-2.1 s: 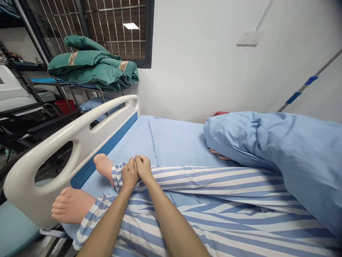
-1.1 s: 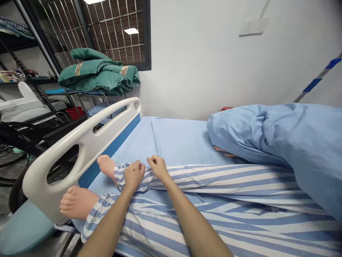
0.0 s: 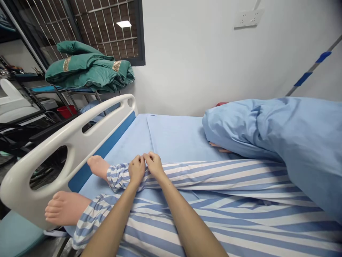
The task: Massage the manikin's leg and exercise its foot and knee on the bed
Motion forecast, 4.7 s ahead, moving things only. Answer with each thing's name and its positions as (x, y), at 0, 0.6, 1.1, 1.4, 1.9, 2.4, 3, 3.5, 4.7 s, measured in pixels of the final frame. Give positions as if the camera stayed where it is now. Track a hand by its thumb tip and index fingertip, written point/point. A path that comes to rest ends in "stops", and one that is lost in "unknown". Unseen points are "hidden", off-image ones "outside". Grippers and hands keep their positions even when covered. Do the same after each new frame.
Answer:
left hand: (144, 156)/(144, 164) (143, 159)/(144, 166) (141, 163)/(140, 171) (144, 169)/(142, 178) (145, 144)/(143, 152) (143, 160)/(143, 168) (143, 165)/(142, 174) (147, 171)/(144, 180) (156, 157)/(153, 166)
right hand: (145, 153)/(149, 161) (144, 152)/(149, 160) (145, 154)/(149, 162) (146, 153)/(149, 161) (148, 151)/(150, 160) (147, 152)/(150, 161) (154, 150)/(159, 160) (157, 153)/(160, 162) (158, 151)/(162, 159)

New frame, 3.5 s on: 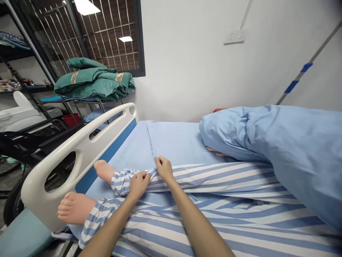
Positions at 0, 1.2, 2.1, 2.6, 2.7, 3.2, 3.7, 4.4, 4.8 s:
left hand: (148, 175)/(145, 183) (155, 162)/(153, 170) (157, 160)/(156, 169) (158, 154)/(159, 161) (159, 156)/(160, 164) (159, 160)/(159, 169) (161, 162)/(161, 171) (159, 149)/(160, 156) (163, 155)/(165, 164)
right hand: (156, 158)/(159, 167) (157, 156)/(161, 164) (160, 159)/(159, 168) (161, 158)/(161, 166) (162, 158)/(162, 165) (159, 147)/(162, 156) (161, 155)/(164, 163) (164, 157)/(165, 166) (165, 157)/(167, 164)

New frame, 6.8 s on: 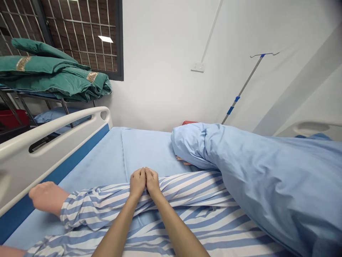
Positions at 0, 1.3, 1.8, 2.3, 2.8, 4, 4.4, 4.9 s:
left hand: (144, 168)/(146, 177) (153, 175)/(150, 185) (161, 165)/(161, 175) (165, 171)/(164, 182) (168, 175)/(166, 187) (178, 170)/(179, 178) (182, 173)/(181, 181) (189, 166)/(188, 172)
right hand: (146, 168)/(144, 176) (158, 175)/(159, 186) (167, 169)/(167, 180) (168, 159)/(171, 170) (175, 165)/(176, 176) (184, 160)/(189, 169) (189, 162)/(191, 172) (198, 158)/(197, 167)

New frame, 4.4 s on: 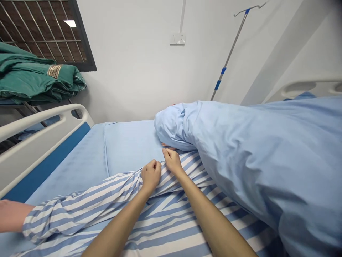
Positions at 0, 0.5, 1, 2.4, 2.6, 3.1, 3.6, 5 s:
left hand: (157, 162)/(156, 170) (165, 153)/(165, 159) (127, 168)/(125, 178) (55, 182)/(57, 191) (65, 183)/(70, 189) (65, 180)/(72, 186) (59, 180)/(62, 189) (82, 177)/(86, 184)
right hand: (163, 148)/(167, 158) (171, 143)/(171, 153) (164, 151)/(168, 160) (63, 179)/(65, 188) (66, 178)/(69, 186) (60, 184)/(65, 194) (66, 178)/(68, 187) (81, 172)/(83, 182)

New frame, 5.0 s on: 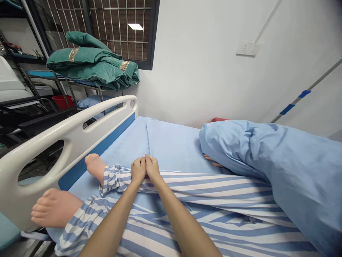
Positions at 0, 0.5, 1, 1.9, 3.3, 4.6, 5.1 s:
left hand: (144, 158)/(145, 166) (147, 159)/(147, 168) (157, 157)/(158, 163) (163, 152)/(167, 160) (182, 159)/(182, 169) (201, 165)/(199, 174) (138, 163)/(134, 171)
right hand: (146, 154)/(146, 163) (158, 157)/(159, 167) (160, 156)/(159, 165) (174, 156)/(173, 166) (187, 156)/(189, 165) (210, 160)/(212, 170) (205, 162)/(205, 171)

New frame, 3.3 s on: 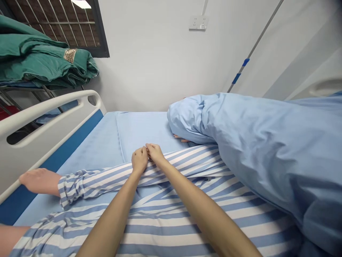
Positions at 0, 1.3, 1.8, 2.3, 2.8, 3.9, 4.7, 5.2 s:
left hand: (144, 147)/(147, 155) (162, 147)/(161, 155) (98, 164)/(94, 173) (98, 166)/(101, 173) (90, 164)/(100, 168) (98, 162)/(104, 168) (105, 155)/(109, 162) (109, 158)/(114, 163)
right hand: (147, 143)/(150, 150) (168, 140)/(171, 149) (165, 143)/(167, 151) (116, 151)/(122, 159) (91, 162)/(95, 170) (87, 160)/(95, 167) (108, 153)/(111, 160) (108, 149)/(113, 158)

